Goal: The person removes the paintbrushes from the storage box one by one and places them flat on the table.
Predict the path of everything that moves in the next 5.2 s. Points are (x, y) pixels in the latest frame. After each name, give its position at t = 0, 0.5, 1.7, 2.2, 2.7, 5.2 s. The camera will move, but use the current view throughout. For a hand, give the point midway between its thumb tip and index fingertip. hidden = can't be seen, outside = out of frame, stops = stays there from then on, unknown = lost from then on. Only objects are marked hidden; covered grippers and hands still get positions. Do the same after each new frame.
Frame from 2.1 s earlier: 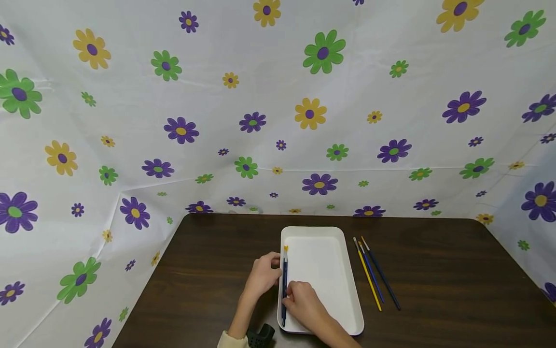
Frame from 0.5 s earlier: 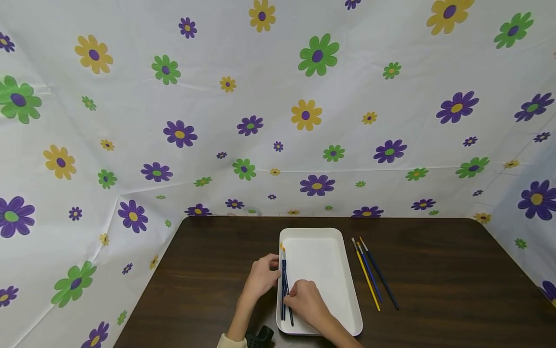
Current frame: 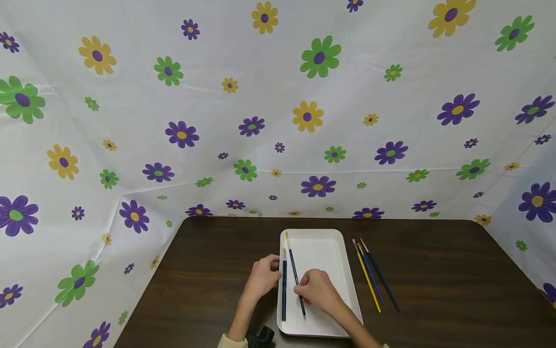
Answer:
thick dark blue paintbrush: (296, 276) (302, 270) (338, 250) (350, 242) (361, 241) (385, 274)
right hand: (303, 293) (309, 287) (343, 268) (355, 264) (366, 262) (400, 285)

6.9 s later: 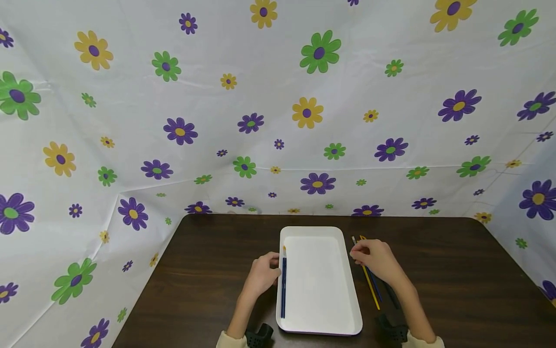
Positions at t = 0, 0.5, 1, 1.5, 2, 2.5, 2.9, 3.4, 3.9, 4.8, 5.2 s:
thin black paintbrush: (285, 282) (285, 282) (285, 282) (285, 282) (285, 282) (285, 282) (285, 282) (285, 281) (288, 280) (293, 278) (298, 268)
right hand: (356, 257) (334, 265) (315, 279) (301, 291) (292, 298) (289, 302) (290, 302) (291, 300) (297, 305) (304, 305) (307, 294)

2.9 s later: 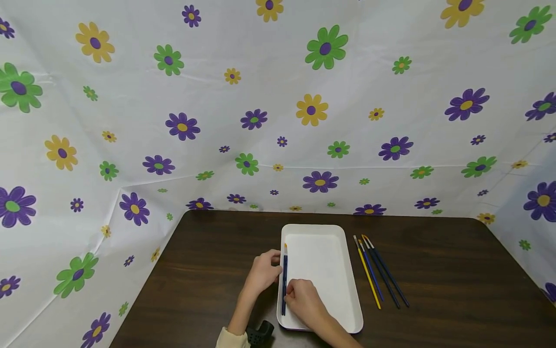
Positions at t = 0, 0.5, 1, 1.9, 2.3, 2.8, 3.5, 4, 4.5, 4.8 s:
thin black paintbrush: (285, 279) (286, 278) (289, 279) (294, 276) (299, 266) (314, 252) (348, 241) (377, 250) (387, 261) (392, 266)
right hand: (290, 300) (292, 298) (298, 303) (305, 303) (308, 292) (322, 277) (356, 263) (385, 267) (402, 279) (407, 281)

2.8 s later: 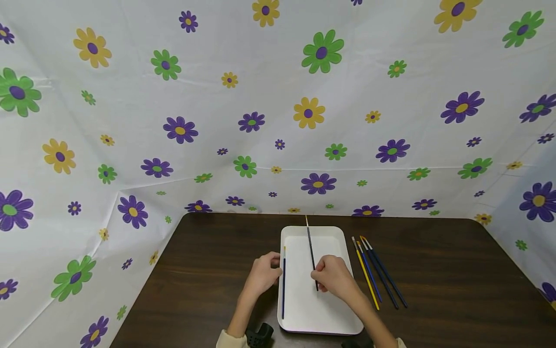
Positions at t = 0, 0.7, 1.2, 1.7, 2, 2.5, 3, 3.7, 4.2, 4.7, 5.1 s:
thin black paintbrush: (312, 253) (346, 242) (375, 251) (384, 263) (389, 267) stops
right hand: (320, 278) (353, 265) (383, 269) (399, 280) (405, 282) (406, 287) (405, 289) (403, 279) (384, 267) (346, 263) (315, 272)

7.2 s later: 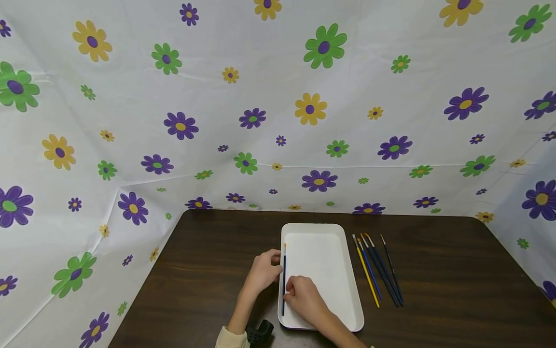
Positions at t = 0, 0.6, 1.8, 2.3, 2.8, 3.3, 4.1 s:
slim blue paintbrush: (284, 279) (284, 279) (290, 279) (292, 281) (293, 273) (302, 257) hidden
right hand: (290, 298) (290, 298) (298, 302) (301, 302) (302, 296) (311, 280) unknown

